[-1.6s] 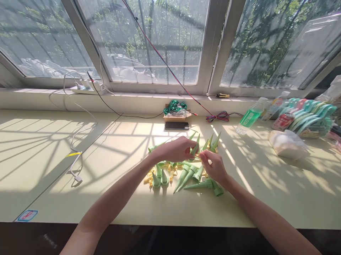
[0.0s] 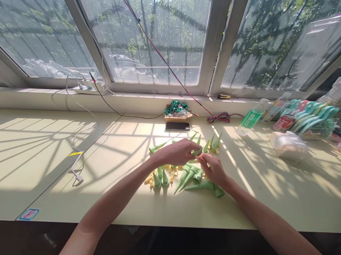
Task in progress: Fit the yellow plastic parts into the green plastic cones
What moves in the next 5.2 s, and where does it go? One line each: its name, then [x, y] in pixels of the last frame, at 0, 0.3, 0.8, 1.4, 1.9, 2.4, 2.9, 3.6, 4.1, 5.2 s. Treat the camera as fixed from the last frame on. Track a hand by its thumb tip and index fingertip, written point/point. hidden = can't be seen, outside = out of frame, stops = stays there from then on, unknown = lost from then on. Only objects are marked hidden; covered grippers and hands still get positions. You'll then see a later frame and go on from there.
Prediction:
green plastic cone: [198, 152] [196, 146] [197, 146] [199, 148] [200, 153] [198, 149] [200, 153] [195, 145] [196, 146] [195, 143]
left hand: [193, 156]/[195, 160] [194, 155]/[195, 155] [197, 158]/[197, 155] [198, 159]/[198, 158] [197, 161]/[199, 161] [195, 157]/[197, 157] [196, 159]/[193, 161] [198, 157]/[196, 152] [197, 157]/[193, 153] [198, 152]/[195, 148]
right hand: [200, 158]/[201, 166] [197, 160]/[196, 158] [198, 161]/[196, 157] [199, 162]/[197, 159] [201, 161]/[201, 167] [202, 157]/[199, 160] [202, 156]/[203, 166] [199, 159]/[199, 152] stops

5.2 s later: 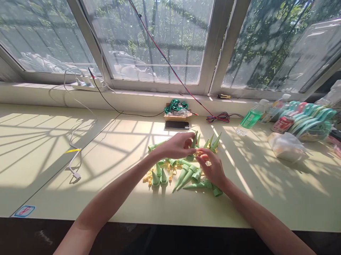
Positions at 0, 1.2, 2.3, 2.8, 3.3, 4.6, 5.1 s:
green plastic cone: [194, 142] [197, 148] [199, 151] [193, 144] [194, 145] [196, 146] [193, 142]
left hand: [197, 151]/[194, 147] [196, 157]/[193, 154] [195, 158]/[193, 156] [194, 154]/[191, 151] [195, 155]/[191, 151] [198, 154]/[194, 151] [197, 150]/[195, 146]
right hand: [197, 157]/[196, 152] [199, 157]/[202, 167] [200, 156]/[202, 168] [197, 158]/[195, 152] [198, 158]/[195, 153] [199, 156]/[197, 159] [198, 158]/[197, 153]

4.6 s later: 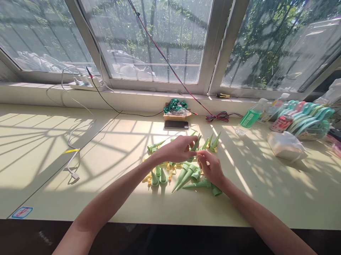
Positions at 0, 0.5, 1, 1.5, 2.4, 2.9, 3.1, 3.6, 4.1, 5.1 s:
right hand: [199, 156]/[197, 159] [197, 158]/[196, 152] [200, 158]/[196, 154] [201, 156]/[198, 160] [198, 157]/[196, 150] [199, 157]/[196, 151] [198, 156]/[196, 152] [199, 156]/[196, 158] [200, 156]/[199, 163] [199, 159]/[197, 154]

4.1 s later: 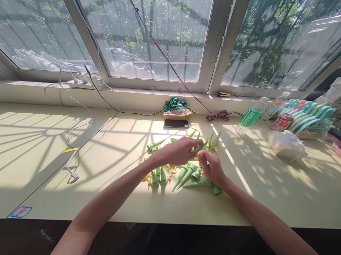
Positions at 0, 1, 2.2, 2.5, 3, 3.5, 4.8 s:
green plastic cone: [199, 149] [194, 141] [199, 150] [201, 153] [196, 144] [195, 145] [199, 150]
left hand: [195, 154]/[195, 154] [199, 152]/[195, 148] [194, 158]/[196, 157] [196, 160]/[199, 160] [196, 155]/[195, 151] [195, 155]/[195, 152] [195, 155]/[195, 156]
right hand: [200, 155]/[199, 162] [200, 158]/[197, 153] [202, 156]/[199, 161] [202, 155]/[204, 164] [199, 156]/[198, 150] [199, 156]/[196, 152] [200, 156]/[201, 163]

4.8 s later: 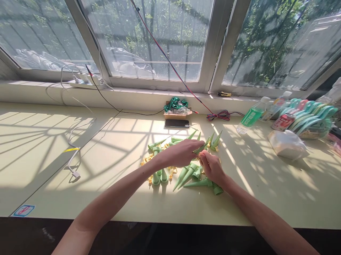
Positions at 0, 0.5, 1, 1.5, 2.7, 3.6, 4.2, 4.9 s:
green plastic cone: [200, 149] [194, 141] [195, 142] [196, 145] [203, 151] [199, 146] [196, 143] [196, 144]
left hand: [196, 154]/[196, 155] [194, 151]/[195, 147] [196, 151]/[195, 148] [193, 153]/[195, 151] [190, 157]/[200, 159] [191, 156]/[201, 160] [198, 153]/[197, 149] [197, 156]/[196, 152]
right hand: [201, 155]/[202, 163] [198, 156]/[197, 150] [200, 157]/[198, 152] [200, 157]/[197, 154] [203, 154]/[204, 164] [204, 153]/[207, 163] [200, 155]/[196, 150] [202, 157]/[196, 156]

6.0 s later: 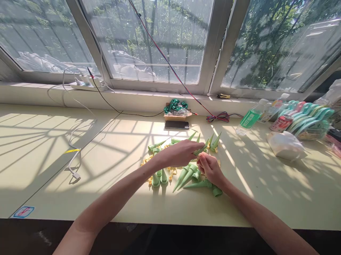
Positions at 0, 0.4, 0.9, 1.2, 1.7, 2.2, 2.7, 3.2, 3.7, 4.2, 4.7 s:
green plastic cone: [200, 150] [195, 143] [193, 144] [194, 144] [196, 146] [197, 150] [196, 148] stops
left hand: [194, 156]/[195, 157] [195, 152]/[197, 149] [196, 154]/[195, 149] [195, 155]/[194, 151] [192, 156]/[194, 152] [193, 156]/[194, 156] [193, 155]/[195, 156] stops
right hand: [200, 156]/[199, 165] [197, 157]/[197, 155] [198, 158]/[196, 155] [199, 158]/[197, 155] [200, 157]/[198, 156] [200, 156]/[200, 162] stops

